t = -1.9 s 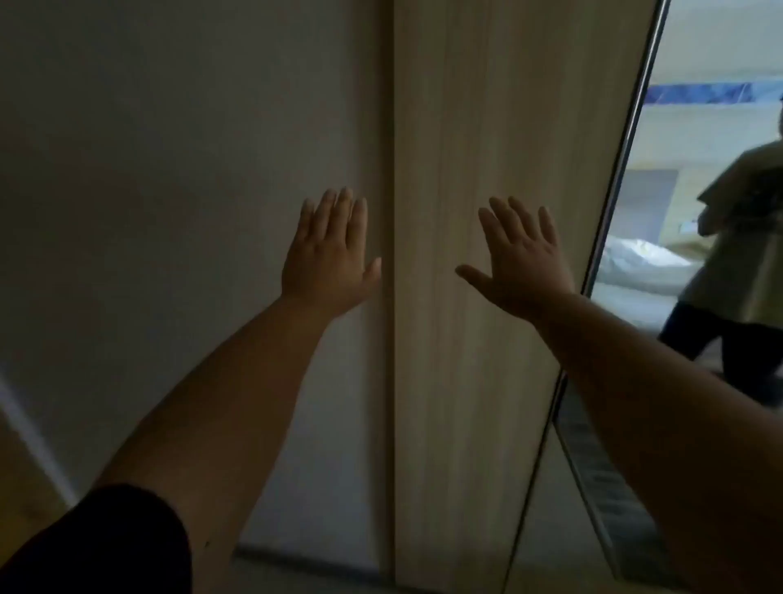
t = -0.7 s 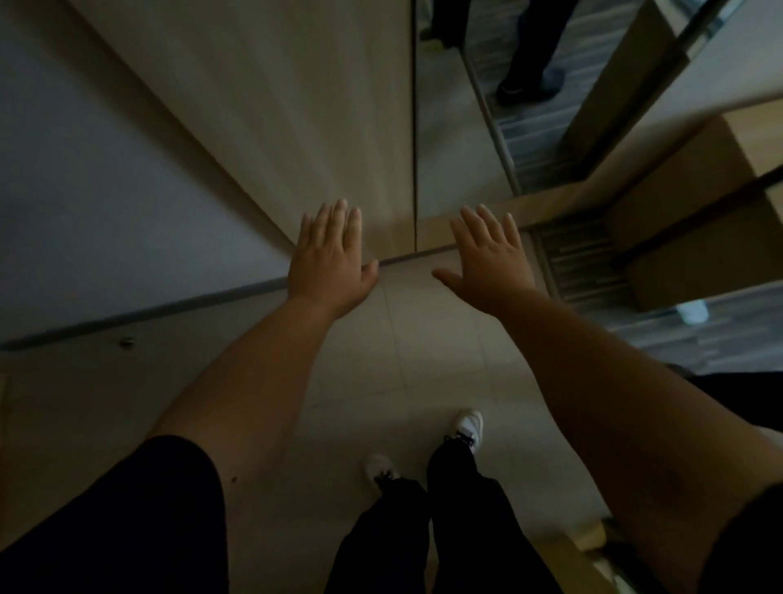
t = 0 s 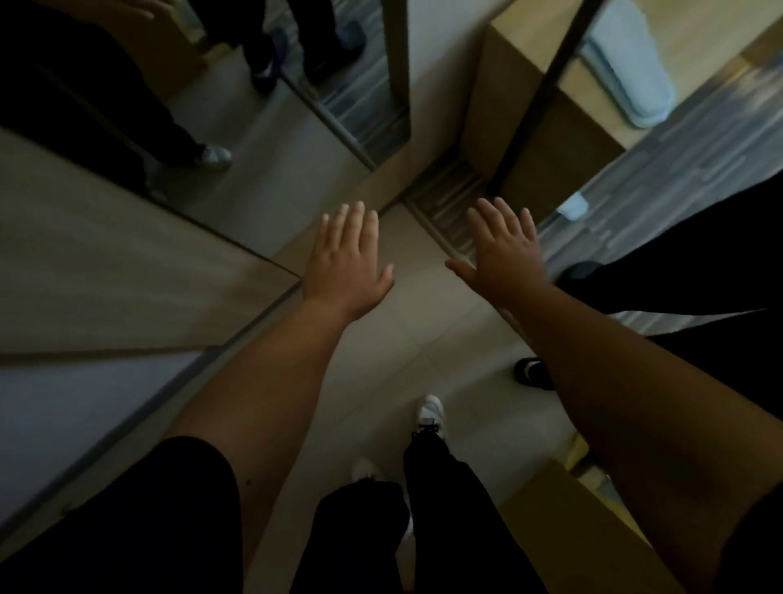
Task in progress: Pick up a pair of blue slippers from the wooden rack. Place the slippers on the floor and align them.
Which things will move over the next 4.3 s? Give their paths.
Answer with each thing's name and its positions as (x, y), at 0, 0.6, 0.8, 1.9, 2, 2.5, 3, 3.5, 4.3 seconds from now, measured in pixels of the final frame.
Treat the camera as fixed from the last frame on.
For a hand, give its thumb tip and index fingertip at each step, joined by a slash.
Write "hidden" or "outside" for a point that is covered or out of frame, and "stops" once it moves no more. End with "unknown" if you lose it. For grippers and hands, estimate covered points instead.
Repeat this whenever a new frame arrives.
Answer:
blue slipper with pale sole: (629, 64) (629, 64) (629, 64) (629, 64) (629, 64) (631, 63) (691, 41) (643, 87) (380, 221)
left hand: (389, 263)/(366, 208) (507, 176)/(511, 125) (536, 151)/(543, 102) (634, 74)/(620, 58) (632, 64)/(612, 64) (626, 58)/(614, 71) (671, 39)/(660, 53) (619, 79)/(615, 89) (359, 240)/(364, 249)
right hand: (447, 257)/(472, 205) (543, 191)/(587, 156) (567, 163)/(611, 134) (650, 76)/(683, 62) (649, 67)/(679, 57) (655, 71)/(664, 76) (710, 53)/(697, 65) (659, 105)/(653, 114) (403, 226)/(403, 232)

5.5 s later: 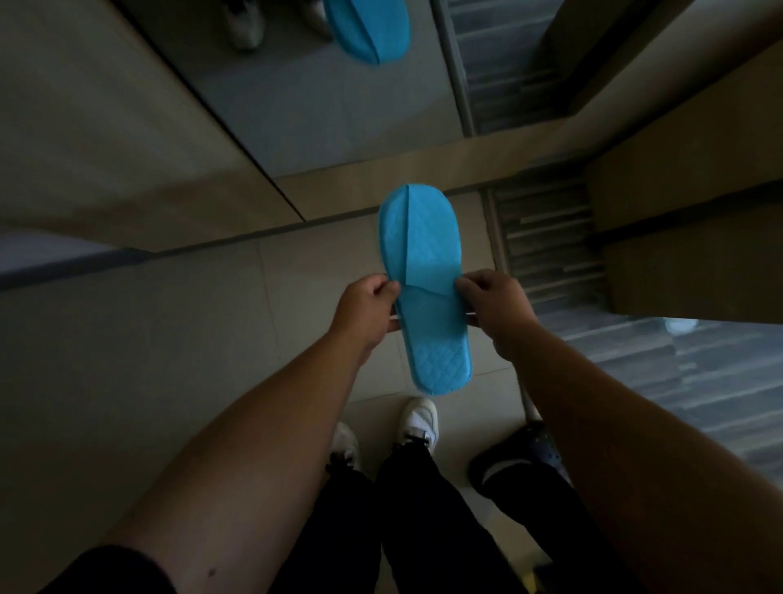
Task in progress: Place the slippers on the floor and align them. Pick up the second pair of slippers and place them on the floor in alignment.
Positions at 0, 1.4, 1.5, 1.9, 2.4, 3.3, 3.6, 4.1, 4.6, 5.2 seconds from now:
blue slipper with pale sole: (427, 288) (474, 245) (474, 246) (475, 246) (483, 234) stops
left hand: (396, 282)/(406, 288) (453, 238)/(449, 241) (454, 238)/(450, 241) (453, 239)/(448, 243) (467, 238)/(449, 223) unknown
right hand: (458, 280)/(455, 286) (496, 234)/(501, 235) (496, 234)/(501, 235) (495, 236)/(502, 234) (522, 239)/(531, 232) outside unknown

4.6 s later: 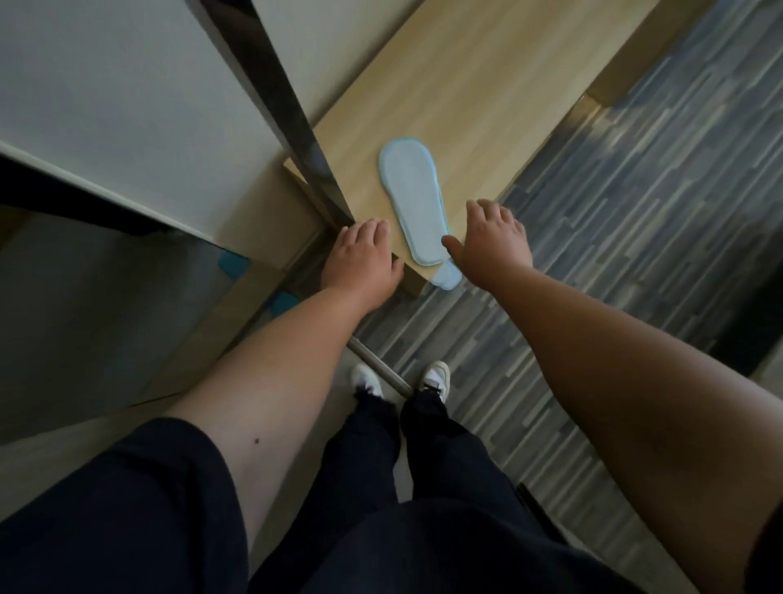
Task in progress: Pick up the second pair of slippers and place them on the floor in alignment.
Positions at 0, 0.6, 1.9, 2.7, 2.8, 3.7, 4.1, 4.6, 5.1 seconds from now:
blue slipper with pale sole: (414, 201) (416, 198) (401, 295) (152, 491) (136, 508) (148, 467) (223, 408) (265, 371) (268, 367)
left hand: (398, 256)/(381, 216) (403, 202)/(387, 205) (373, 298)/(373, 308) (134, 508)/(148, 510) (113, 526)/(128, 527) (127, 478)/(145, 473) (208, 415)/(217, 422) (250, 376)/(254, 378) (252, 372)/(256, 373)
right hand: (447, 234)/(473, 200) (441, 190)/(457, 189) (429, 292)/(433, 300) (176, 479)/(176, 491) (156, 498)/(159, 505) (155, 452)/(155, 451) (226, 395)/(233, 394) (267, 358)/(272, 362) (271, 354)/(278, 354)

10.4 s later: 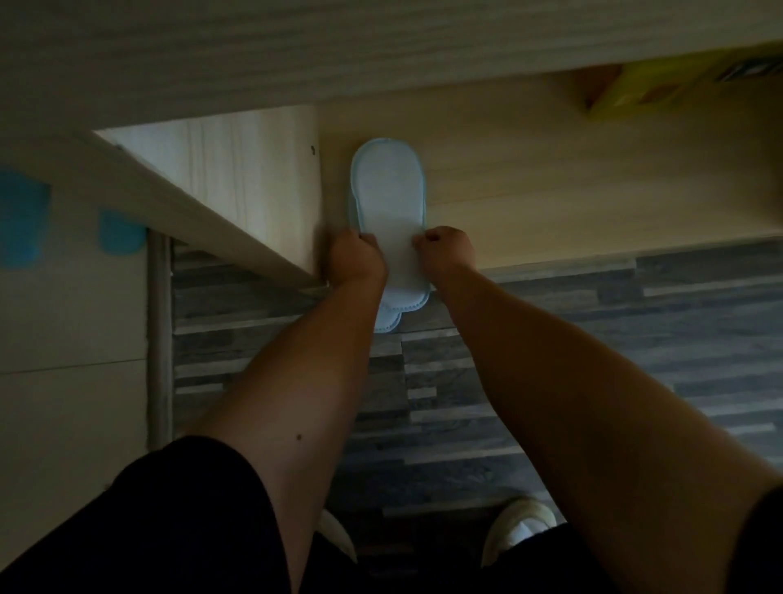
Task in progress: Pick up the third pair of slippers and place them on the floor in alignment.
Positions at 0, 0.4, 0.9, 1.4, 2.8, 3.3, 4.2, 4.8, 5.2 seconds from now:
blue slipper with pale sole: (391, 224) (430, 251) (426, 485) hidden hidden hidden outside outside outside
left hand: (363, 232)/(360, 238) (387, 255)/(386, 257) unknown
right hand: (417, 235)/(417, 240) (459, 246)/(463, 252) (573, 477)/(582, 520) unknown

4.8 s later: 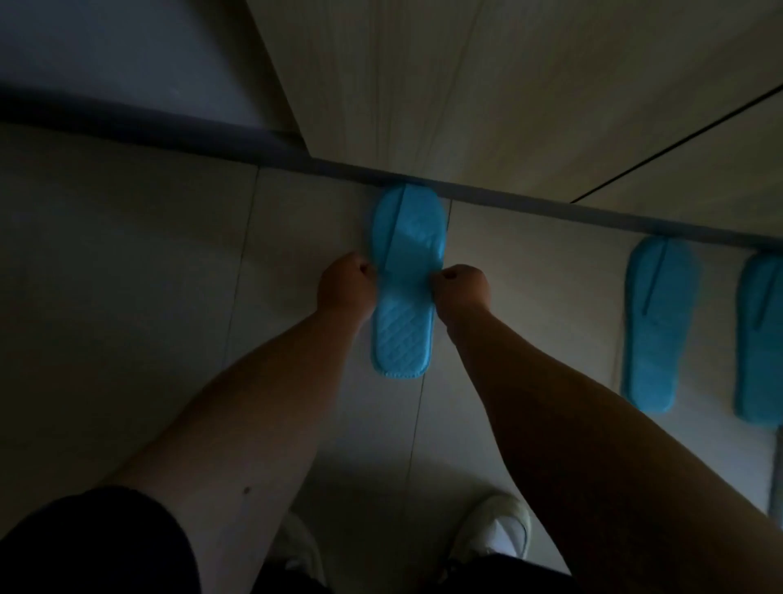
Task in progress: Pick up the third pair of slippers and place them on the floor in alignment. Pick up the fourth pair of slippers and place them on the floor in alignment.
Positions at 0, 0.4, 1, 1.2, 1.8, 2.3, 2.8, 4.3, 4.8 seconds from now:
blue slipper with pale sole: (406, 280) (405, 284) (412, 247) (412, 247) (412, 247) (412, 247) (412, 247) (412, 247) hidden
left hand: (366, 269)/(366, 276) (369, 265)/(367, 270) (374, 274)/(351, 272) (421, 314)/(374, 287) unknown
right hand: (434, 276)/(431, 285) (435, 283)/(429, 289) (468, 276)/(479, 286) (548, 312)/(573, 290) unknown

